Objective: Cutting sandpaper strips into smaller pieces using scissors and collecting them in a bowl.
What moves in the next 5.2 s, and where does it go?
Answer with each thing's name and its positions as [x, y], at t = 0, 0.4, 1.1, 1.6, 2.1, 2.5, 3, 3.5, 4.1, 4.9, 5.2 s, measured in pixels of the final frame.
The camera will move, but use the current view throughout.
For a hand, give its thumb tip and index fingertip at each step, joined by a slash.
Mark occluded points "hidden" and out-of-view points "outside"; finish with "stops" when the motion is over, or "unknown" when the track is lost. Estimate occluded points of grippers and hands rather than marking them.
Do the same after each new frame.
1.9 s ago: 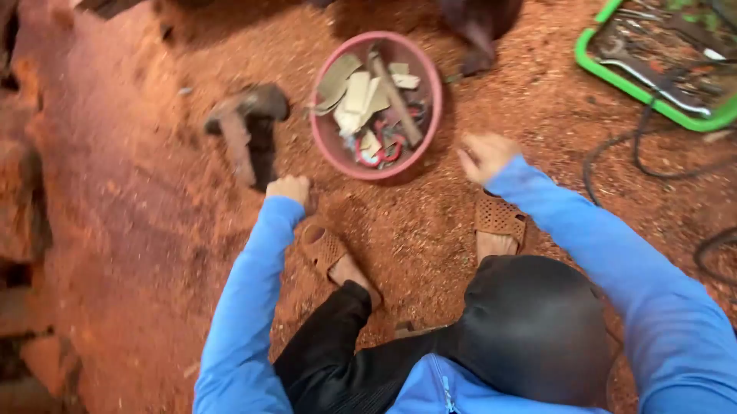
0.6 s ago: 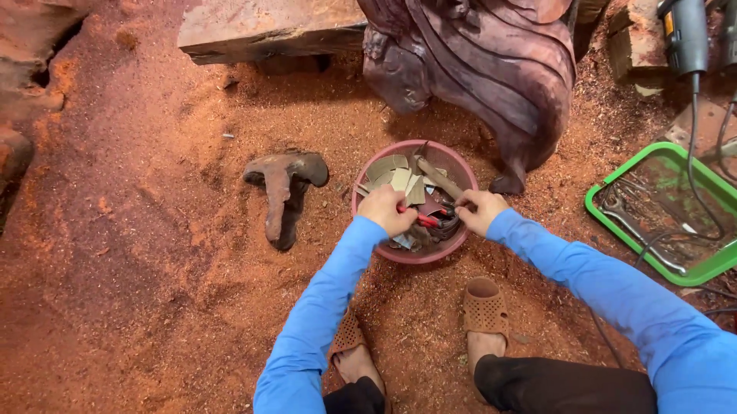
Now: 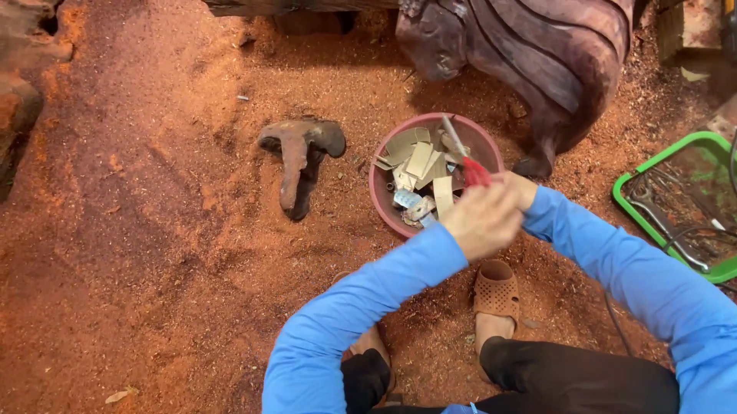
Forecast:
red-handled scissors: [468, 163] [512, 152] [512, 152] [504, 137] [518, 46] [521, 40] [545, 24] [560, 26] outside [539, 6] [560, 9]
beige sandpaper strips: [403, 144] [403, 144] [418, 137] [409, 138] [435, 109] [433, 137] [436, 137] [431, 113] [359, 146] [442, 135] [425, 139]
left hand: [513, 211]/[510, 213] [412, 144]/[406, 144] [402, 149]/[402, 140] [392, 148]/[394, 145] [417, 127]/[411, 117] [426, 120]/[425, 117] [415, 112]/[447, 95] [410, 137]/[412, 99] [373, 168]/[317, 105] [421, 157]/[445, 120] [416, 147]/[434, 104]
right hand: [471, 186]/[470, 185] [483, 187]/[495, 188] [484, 188]/[490, 180] [474, 171]/[481, 161] [477, 89]/[483, 78] [469, 113]/[479, 93] [459, 98]/[473, 86] [473, 87]/[482, 56] [420, 104]/[418, 86] [469, 60]/[455, 85] [462, 76]/[451, 84]

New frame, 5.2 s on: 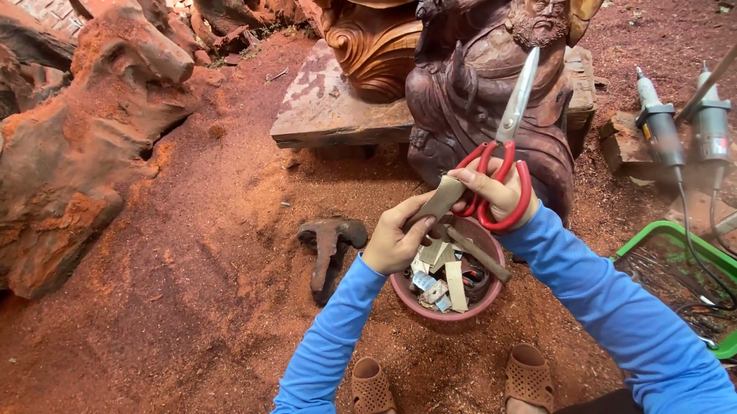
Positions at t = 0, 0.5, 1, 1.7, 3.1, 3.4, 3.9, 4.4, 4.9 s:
red-handled scissors: [504, 138] [505, 138] [527, 138] [472, 166] [467, 178] [477, 170] [438, 212] [434, 217] [431, 221]
beige sandpaper strips: [439, 201] [436, 206] [443, 191] [425, 211] [428, 201] [378, 181] [390, 185] [395, 188] [392, 192]
left hand: [433, 216]/[442, 189] [435, 217]/[426, 189] [409, 205]/[399, 176] [408, 213]/[411, 214] [423, 201]/[421, 189] [374, 179]/[373, 176] [382, 182]/[384, 178] [389, 185]/[391, 179] [387, 188]/[388, 180]
right hand: [457, 173]/[451, 179] [457, 168]/[462, 178] [484, 178]/[471, 172] [442, 199]/[443, 202] [440, 208]/[448, 204] [473, 192]/[494, 158] [443, 244]/[418, 185] [444, 251]/[412, 197] [440, 253]/[410, 201]

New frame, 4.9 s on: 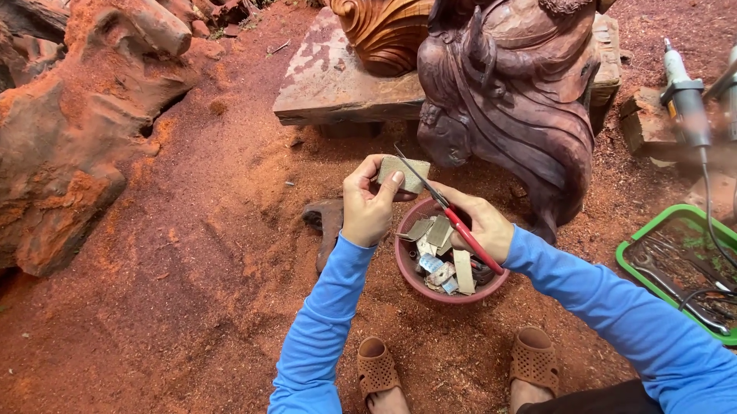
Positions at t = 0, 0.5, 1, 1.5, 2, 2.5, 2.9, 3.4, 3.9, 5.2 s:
red-handled scissors: [444, 205] [445, 211] [445, 219] [446, 213] [449, 231] [452, 230] [452, 245] [414, 233] [373, 188] [423, 181]
beige sandpaper strips: [404, 174] [407, 178] [406, 188] [400, 191] [402, 205] [409, 220] [417, 227] [392, 232] [327, 206] [371, 123]
left hand: [398, 170]/[400, 161] [399, 172]/[402, 163] [400, 181]/[403, 173] [398, 187]/[399, 183] [407, 201]/[408, 206] [408, 209]/[410, 232] [416, 221]/[407, 245] [383, 208]/[403, 229] [308, 203]/[330, 198] [363, 132]/[359, 131]
right hand: [453, 239]/[423, 184] [457, 250]/[426, 195] [456, 254]/[424, 198] [463, 242]/[420, 197] [460, 263]/[412, 214] [459, 257]/[423, 227] [464, 275]/[425, 252] [404, 267]/[382, 209] [366, 207]/[352, 180] [411, 210]/[401, 166]

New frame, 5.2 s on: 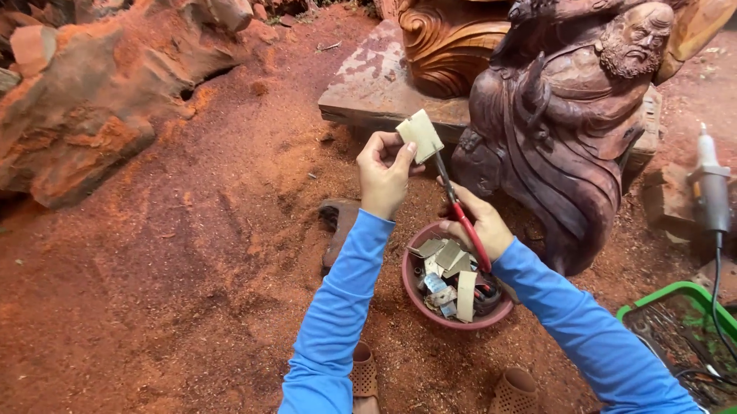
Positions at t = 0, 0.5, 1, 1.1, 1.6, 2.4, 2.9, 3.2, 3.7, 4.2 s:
red-handled scissors: [454, 201] [450, 203] [451, 207] [451, 206] [448, 217] [491, 181] [504, 176] [487, 189] [459, 206] [487, 209]
beige sandpaper strips: [419, 136] [438, 161] [437, 168] [439, 171] [434, 180] [451, 187] [463, 220] [445, 226] [415, 229] [355, 272]
left hand: [410, 142]/[406, 141] [423, 159]/[420, 159] [428, 171]/[425, 172] [430, 173]/[427, 174] [427, 182]/[422, 184] [456, 203]/[439, 191] [440, 240]/[450, 208] [443, 247]/[437, 216] [409, 245]/[399, 223] [369, 286]/[346, 264]
right hand: [435, 226]/[436, 183] [438, 233]/[430, 198] [439, 236]/[422, 195] [442, 237]/[424, 201] [448, 246]/[427, 220] [463, 202]/[472, 173] [476, 213]/[482, 173] [465, 220]/[467, 187] [436, 233]/[444, 195] [474, 230]/[481, 201]

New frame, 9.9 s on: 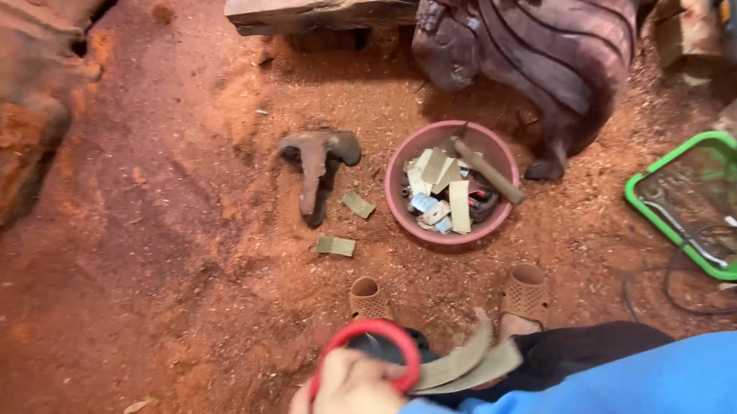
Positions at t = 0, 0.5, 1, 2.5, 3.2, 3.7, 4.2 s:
red-handled scissors: [363, 356] [427, 217] [455, 181] [484, 67] [517, 77] [504, 82] [458, 116]
beige sandpaper strips: [466, 362] [473, 283] [478, 219] [447, 154] [440, 120] [446, 129] [419, 136]
right hand: [347, 378]/[321, 359] [455, 225]/[423, 207] [463, 196]/[439, 163] [454, 129]/[449, 69] [464, 131]/[481, 62] [455, 139]/[469, 67] [430, 143]/[436, 84]

